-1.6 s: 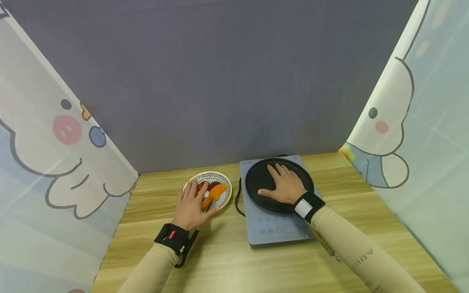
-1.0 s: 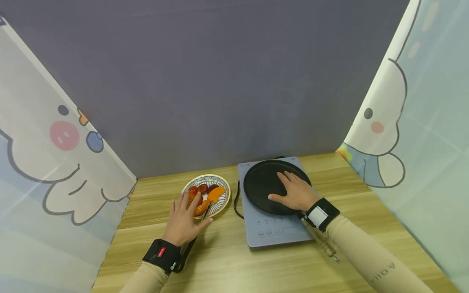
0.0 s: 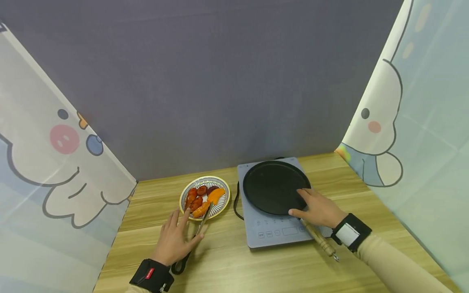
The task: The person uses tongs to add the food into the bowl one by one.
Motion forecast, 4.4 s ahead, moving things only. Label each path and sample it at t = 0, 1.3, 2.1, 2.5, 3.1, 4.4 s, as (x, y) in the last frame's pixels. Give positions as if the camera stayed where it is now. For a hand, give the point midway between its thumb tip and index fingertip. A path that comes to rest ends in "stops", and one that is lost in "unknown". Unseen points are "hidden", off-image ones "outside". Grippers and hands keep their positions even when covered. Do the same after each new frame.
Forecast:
metal tongs with black handles: (199, 228) (199, 228) (190, 227) stops
left hand: (192, 226) (183, 237) (182, 242) unknown
right hand: (297, 204) (316, 220) (319, 233) (316, 238) stops

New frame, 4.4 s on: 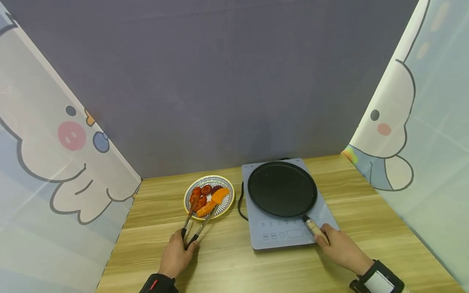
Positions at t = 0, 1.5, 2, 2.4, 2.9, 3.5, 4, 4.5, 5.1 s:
metal tongs with black handles: (193, 230) (196, 220) (198, 217) (199, 215) (200, 213) (201, 212) (203, 210) stops
left hand: (185, 241) (189, 232) (191, 230) (192, 227) (192, 224) (194, 222) (197, 217) (198, 215) (198, 213)

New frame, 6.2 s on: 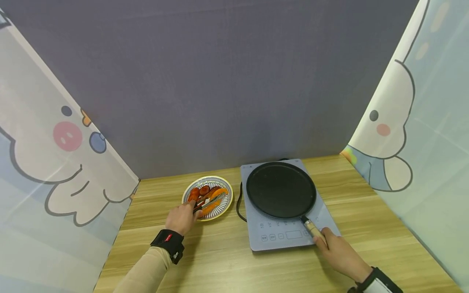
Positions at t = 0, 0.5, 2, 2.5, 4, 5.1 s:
metal tongs with black handles: (203, 206) (204, 205) (204, 202) (210, 198) (244, 188) (261, 186)
flat orange food slice: (219, 194) (220, 193) (220, 189) (227, 185) (259, 179) (274, 179)
left hand: (195, 213) (196, 213) (197, 212) (205, 206) (239, 199) (256, 196)

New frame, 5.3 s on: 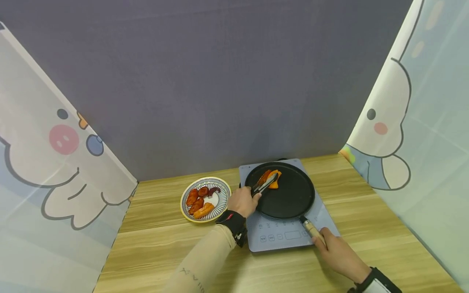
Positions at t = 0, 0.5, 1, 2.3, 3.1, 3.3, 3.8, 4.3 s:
metal tongs with black handles: (260, 187) (265, 183) (269, 183) (271, 182) (270, 184) (270, 185) (271, 192) (270, 195)
left hand: (256, 196) (260, 193) (265, 191) (267, 191) (267, 192) (268, 193) (267, 201) (264, 204)

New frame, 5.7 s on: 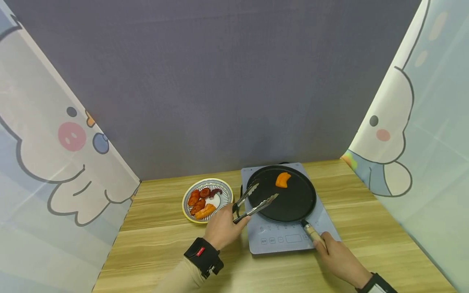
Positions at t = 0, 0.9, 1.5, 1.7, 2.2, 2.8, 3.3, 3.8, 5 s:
metal tongs with black handles: (245, 208) (227, 216) (220, 215) (214, 215) (208, 214) (205, 212) (204, 211) (204, 211) (207, 206)
left hand: (242, 219) (224, 224) (214, 224) (209, 224) (202, 226) (199, 227) (198, 227) (199, 226) (202, 220)

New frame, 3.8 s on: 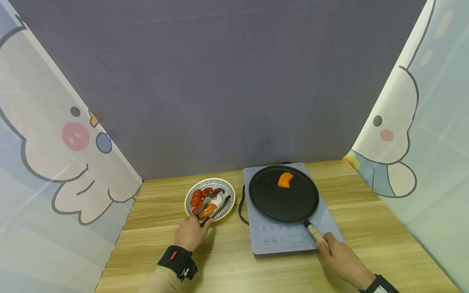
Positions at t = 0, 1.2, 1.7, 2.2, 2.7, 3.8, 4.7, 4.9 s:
metal tongs with black handles: (207, 211) (209, 206) (208, 205) (208, 204) (207, 204) (208, 203) stops
left hand: (201, 226) (204, 220) (203, 220) (201, 219) (200, 218) stops

